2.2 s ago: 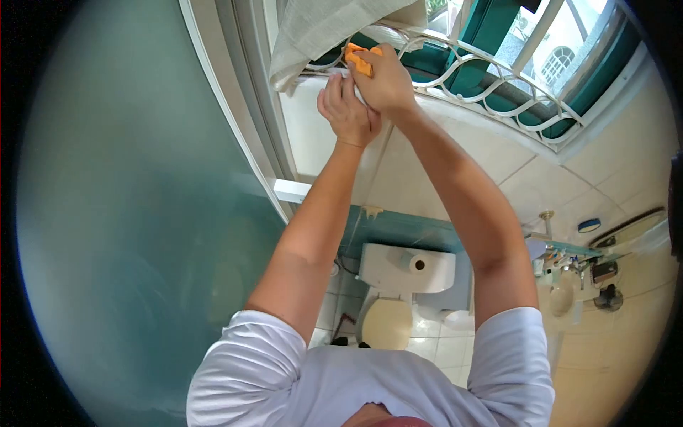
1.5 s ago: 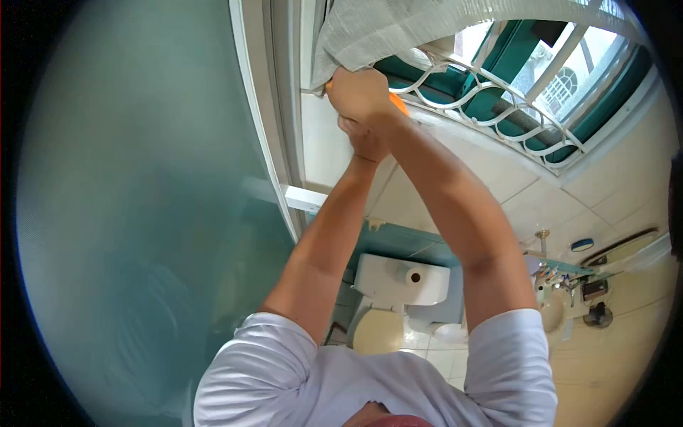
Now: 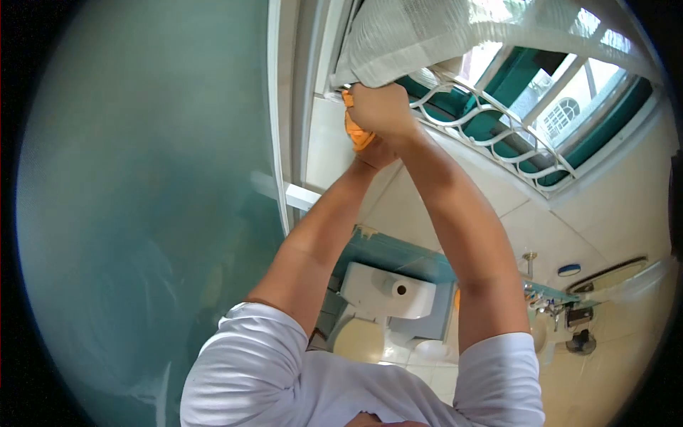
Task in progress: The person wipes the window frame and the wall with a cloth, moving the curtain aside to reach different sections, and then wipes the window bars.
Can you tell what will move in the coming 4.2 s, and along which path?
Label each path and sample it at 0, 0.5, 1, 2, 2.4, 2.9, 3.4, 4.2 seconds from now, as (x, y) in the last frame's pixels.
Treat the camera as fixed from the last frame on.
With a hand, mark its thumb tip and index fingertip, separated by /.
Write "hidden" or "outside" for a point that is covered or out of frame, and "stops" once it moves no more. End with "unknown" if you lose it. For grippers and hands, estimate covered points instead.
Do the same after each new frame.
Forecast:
orange cleaning cloth: (356, 129) (438, 178) (430, 205) (414, 110) (419, 114) (412, 110) stops
left hand: (407, 137)/(401, 111) (404, 148)/(396, 122) (439, 178)/(434, 174) (388, 115)/(377, 97) (384, 105)/(369, 88) (390, 114)/(379, 98) stops
right hand: (351, 106)/(354, 94) (471, 178)/(464, 163) (454, 199)/(445, 184) (415, 127)/(422, 117) (415, 131)/(423, 120) (412, 124)/(421, 120) (408, 122)/(414, 115) (415, 127)/(422, 123)

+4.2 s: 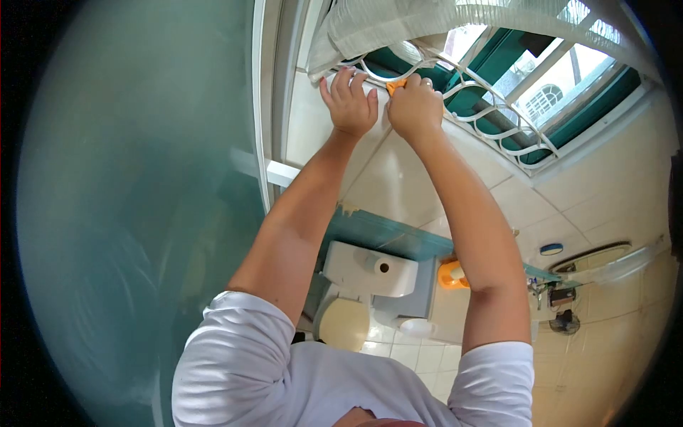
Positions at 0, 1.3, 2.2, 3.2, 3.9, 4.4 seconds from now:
orange cleaning cloth: (395, 85) (389, 78) (357, 68) (354, 65) (357, 65) (403, 84)
left hand: (374, 90)/(363, 73) (369, 96)/(340, 69) (373, 101)/(342, 70) (383, 97)/(345, 70) (379, 102)/(348, 69) (384, 108)/(353, 72)
right hand: (398, 101)/(405, 97) (386, 95)/(387, 85) (361, 83)/(368, 79) (351, 80)/(359, 75) (351, 78)/(359, 76) (409, 71)/(402, 71)

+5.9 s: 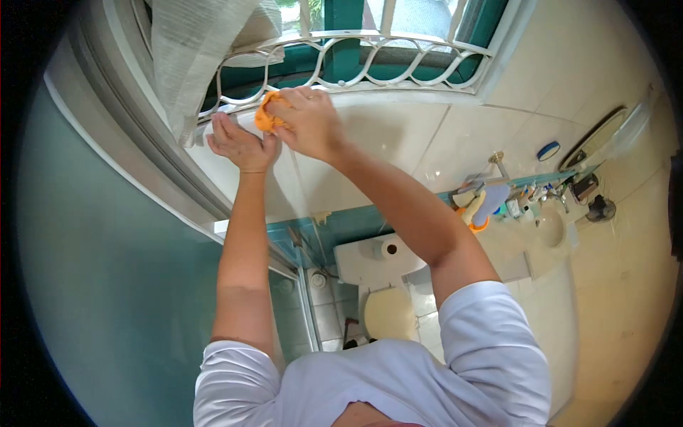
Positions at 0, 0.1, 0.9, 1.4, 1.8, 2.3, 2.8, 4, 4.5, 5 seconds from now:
orange cleaning cloth: (268, 112) (304, 107) (418, 92) (448, 83) (436, 80) (435, 80) (437, 81) (436, 80) (423, 76) (429, 79)
left hand: (268, 125)/(224, 112) (267, 126)/(225, 111) (271, 125)/(234, 105) (277, 123)/(236, 102) (349, 70)/(330, 53) (382, 41)/(385, 35) (429, 54)/(396, 31) (469, 107)/(468, 94) (502, 82)/(479, 57) (406, 93)/(401, 88)
right hand: (279, 130)/(270, 110) (313, 125)/(308, 100) (414, 99)/(422, 90) (448, 77)/(463, 70) (433, 77)/(458, 69) (429, 80)/(454, 70) (430, 81)/(455, 72) (426, 82)/(452, 72) (421, 82)/(441, 63) (421, 86)/(440, 69)

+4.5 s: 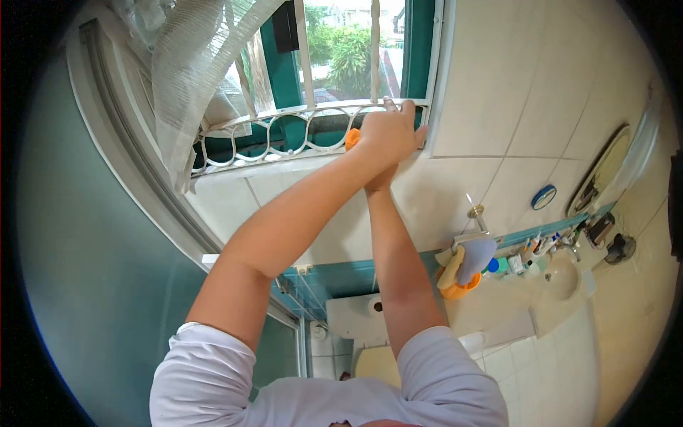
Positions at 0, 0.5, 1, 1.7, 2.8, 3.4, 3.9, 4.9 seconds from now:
orange cleaning cloth: (353, 139) (360, 140) (360, 140) (241, 139) (221, 151) (231, 139) (241, 146) (221, 150)
left hand: (423, 129)/(400, 110) (320, 157)/(316, 153) (235, 158)/(220, 143) (221, 169)/(206, 161) (225, 167)/(208, 158) (229, 166)/(214, 157) (229, 166)/(215, 156) (224, 168)/(210, 156)
right hand: (350, 144)/(372, 123) (353, 148)/(369, 129) (353, 144)/(366, 129) (251, 148)/(252, 140) (235, 151)/(226, 151) (236, 138)/(243, 131) (248, 146)/(250, 138) (222, 148)/(222, 143)

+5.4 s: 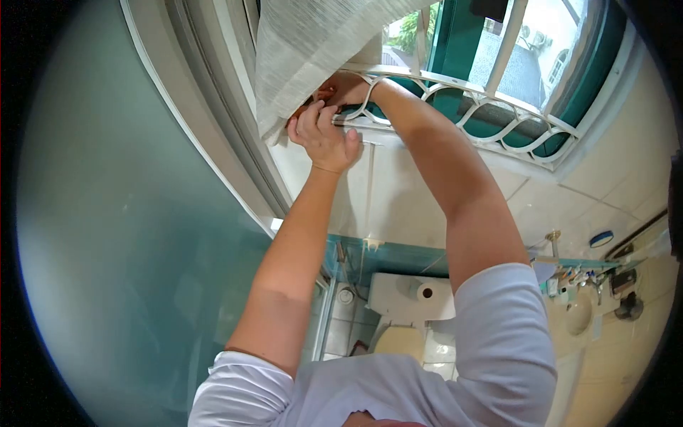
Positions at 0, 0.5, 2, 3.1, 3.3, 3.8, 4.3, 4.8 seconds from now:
orange cleaning cloth: (318, 96) (340, 92) (375, 97) (379, 92) (379, 91) (412, 122) (463, 262) (567, 268)
left hand: (356, 128)/(331, 105) (356, 126)/(335, 104) (356, 124)/(336, 104) (356, 123)/(339, 105) (355, 124)/(339, 106) (356, 123)/(340, 105) (365, 119)/(341, 99) (406, 122)/(375, 94)
right hand: (327, 113)/(317, 102) (351, 99)/(353, 96) (389, 112)/(388, 110) (390, 108)/(388, 102) (388, 113)/(379, 99) (398, 141)/(406, 119) (439, 276)/(466, 259) (558, 283)/(586, 249)

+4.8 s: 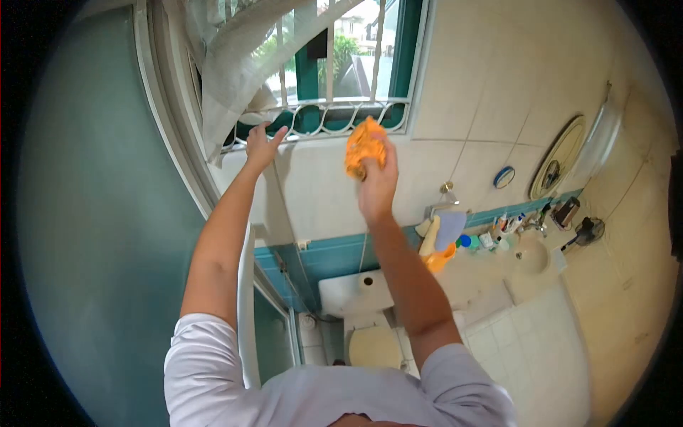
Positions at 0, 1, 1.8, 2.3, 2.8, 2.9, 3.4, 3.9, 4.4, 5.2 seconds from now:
orange cleaning cloth: (365, 148) hidden outside hidden hidden hidden hidden outside hidden hidden
right hand: (365, 158)/(372, 135) outside outside outside outside outside outside outside outside outside

